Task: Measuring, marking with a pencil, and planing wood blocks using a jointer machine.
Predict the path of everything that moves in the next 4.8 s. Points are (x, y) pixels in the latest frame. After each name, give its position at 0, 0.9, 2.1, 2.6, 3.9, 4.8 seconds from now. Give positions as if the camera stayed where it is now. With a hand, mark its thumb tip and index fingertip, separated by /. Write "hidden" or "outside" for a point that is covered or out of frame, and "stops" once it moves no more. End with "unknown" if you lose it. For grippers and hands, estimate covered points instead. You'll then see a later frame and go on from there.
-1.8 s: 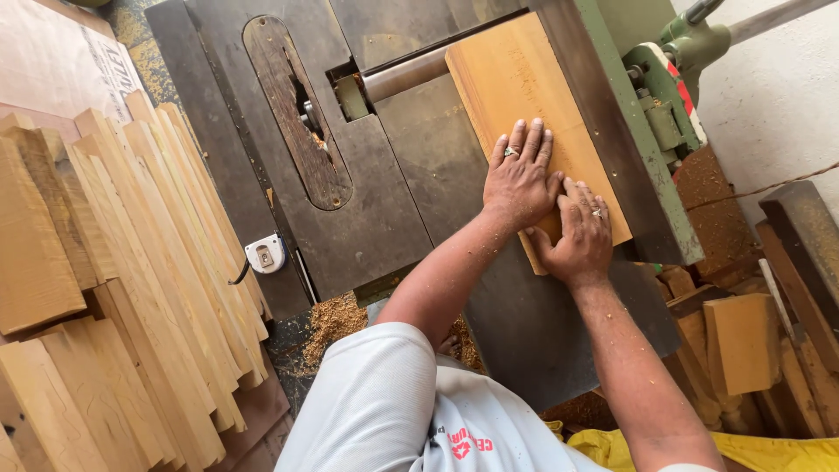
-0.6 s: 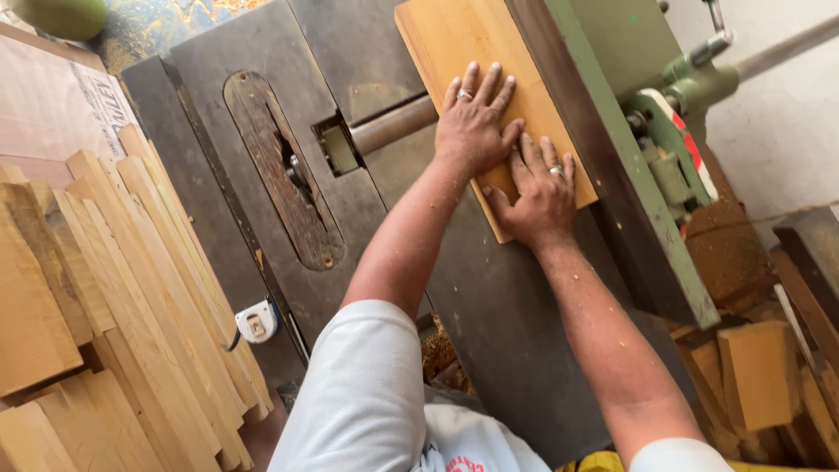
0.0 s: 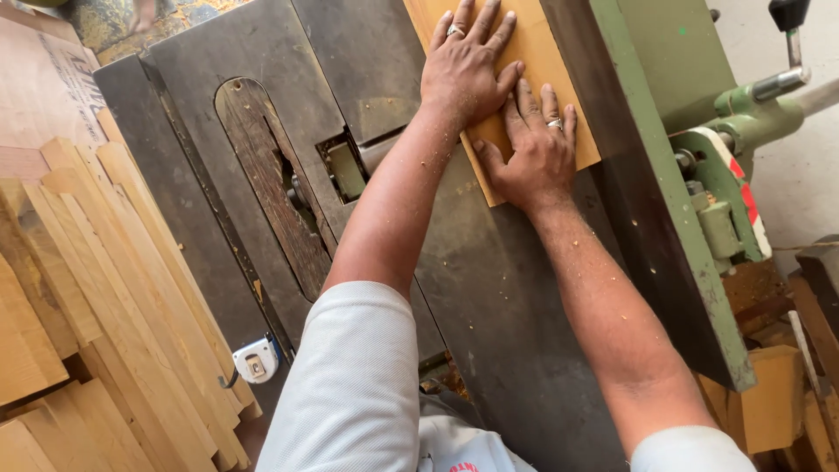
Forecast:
wide light wooden block: (505, 59) outside (153, 293) (163, 316) outside outside
white tape measure with green blade: (256, 362) (256, 362) (256, 362) (256, 362) (382, 456) outside
left hand: (517, 63)/(506, 9) outside (183, 305)/(210, 286) (281, 390)/(246, 360) outside/(357, 462) outside
right hand: (477, 141)/(508, 88) (431, 46)/outside (245, 326)/(231, 278) (288, 300)/(254, 212) outside outside

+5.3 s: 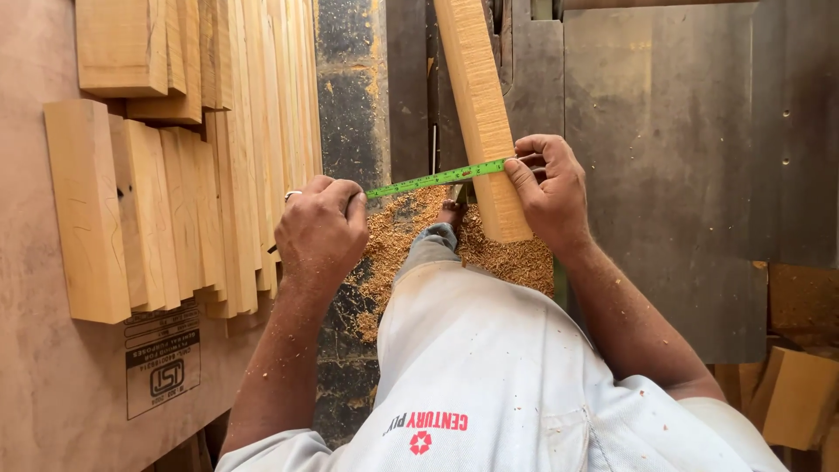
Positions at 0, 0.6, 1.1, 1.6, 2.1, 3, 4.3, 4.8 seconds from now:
wide light wooden block: (480, 105) (490, 78) (498, 72) (503, 71) (568, 117) (504, 140) (752, 320) (801, 317)
white tape measure with green blade: (334, 202) (327, 112) (307, 32) (344, 41) (427, 89) hidden (406, 96) (406, 96)
left hand: (357, 196)/(355, 197) (344, 103)/(344, 100) (323, 18)/(321, 25) (362, 24)/(358, 33) (483, 88)/(465, 53) (492, 146)/(564, 143) (678, 321)/(663, 287) (721, 313)/(690, 276)
right hand: (509, 160)/(520, 147) (487, 232)/(532, 149) (503, 227)/(531, 158) (501, 235)/(544, 153) (628, 221)/(632, 187) (605, 271)/(613, 238) (755, 452)/(773, 430) (775, 460)/(832, 439)

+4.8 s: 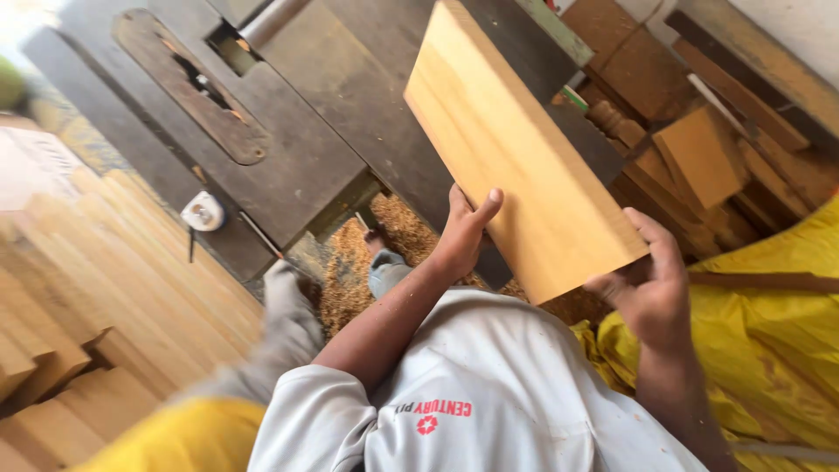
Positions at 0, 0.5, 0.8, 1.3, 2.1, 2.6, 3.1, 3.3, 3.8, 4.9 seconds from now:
wide light wooden block: (514, 157) (449, 209) (459, 227) (514, 222) (488, 147) (423, 65) (380, 20) (377, 18) outside outside
left hand: (496, 192)/(475, 176) (404, 209)/(470, 199) (417, 221)/(479, 208) (472, 231)/(497, 216) (491, 191)/(445, 172) (429, 108)/(386, 93) (382, 54)/(344, 49) (377, 50)/(339, 48) (382, 34)/outside outside
right hand: (594, 274)/(623, 219) (465, 336)/(497, 235) (481, 348)/(518, 247) (571, 338)/(611, 256) (499, 247)/(510, 194) (443, 154)/(453, 107) (398, 101)/(405, 57) (393, 97)/(400, 54) (382, 81)/(389, 32) outside

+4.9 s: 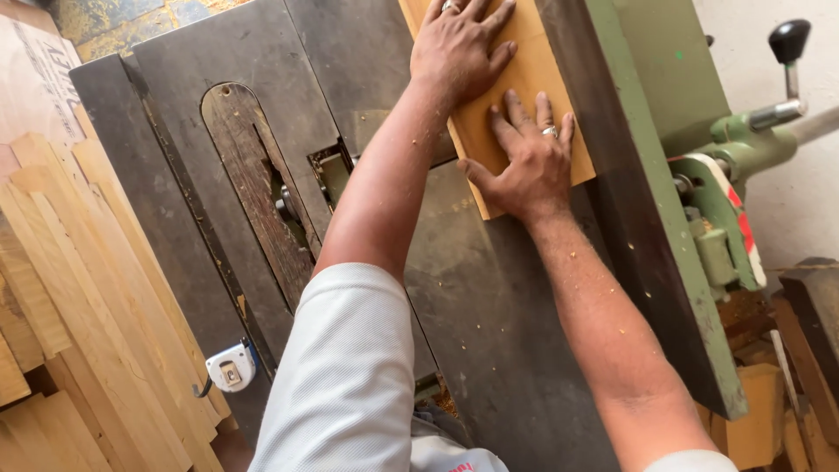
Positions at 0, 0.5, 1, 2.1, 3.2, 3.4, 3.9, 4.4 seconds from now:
wide light wooden block: (505, 72) (488, 44) (475, 20) (302, 31) outside outside (653, 438) (625, 305)
right hand: (455, 163)/(494, 109) (431, 121)/(475, 69) (422, 91)/(462, 37) (384, 197)/(421, 59) outside outside outside (656, 417)/(695, 390)

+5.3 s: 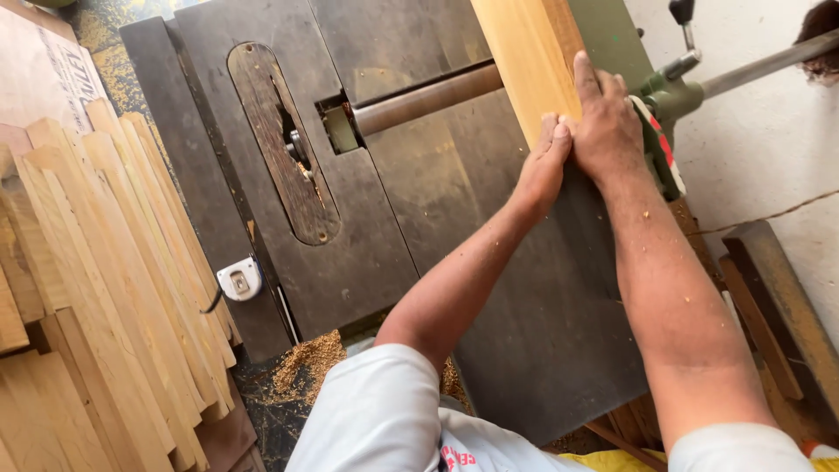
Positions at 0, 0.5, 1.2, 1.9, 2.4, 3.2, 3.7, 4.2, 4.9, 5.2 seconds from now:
wide light wooden block: (535, 46) outside outside (620, 465) (654, 432) (584, 195) (560, 129) (536, 58) (511, 3) outside
left hand: (563, 125)/(559, 112) (564, 159)/(558, 141) (453, 184)/(456, 164) (555, 392)/(564, 393) (640, 453)/(611, 402) (612, 214)/(563, 183) (586, 176)/(564, 160) (556, 142)/(565, 131) (554, 65)/(541, 52) (507, 159)/(497, 133)
right hand: (561, 113)/(586, 50) (532, 18)/outside outside outside outside (621, 288)/(648, 234) (598, 202)/(619, 144) (556, 100)/(579, 32) (538, 8)/outside outside

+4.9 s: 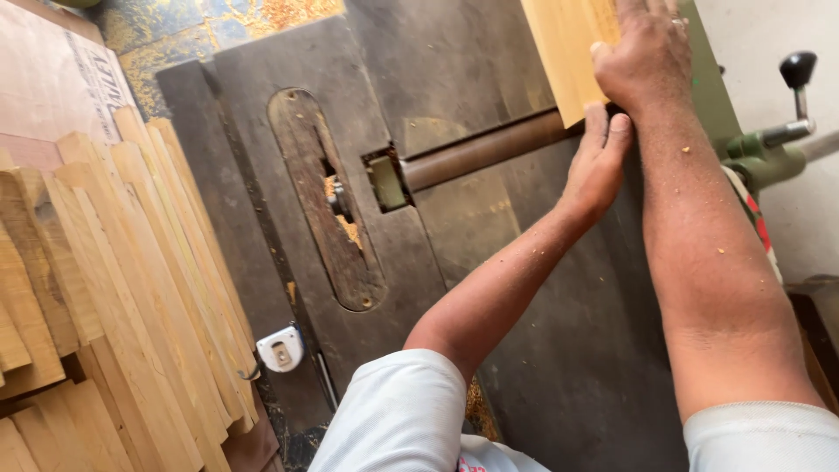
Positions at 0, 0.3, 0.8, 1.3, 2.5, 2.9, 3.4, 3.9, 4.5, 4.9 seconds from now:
wide light wooden block: (572, 39) outside (454, 413) outside outside outside outside outside outside outside
left hand: (622, 120)/(601, 95) (566, 244)/(549, 199) (467, 399)/(481, 341) outside outside outside outside outside outside outside/(604, 414)
right hand: (604, 46)/outside outside outside outside outside outside outside outside outside outside

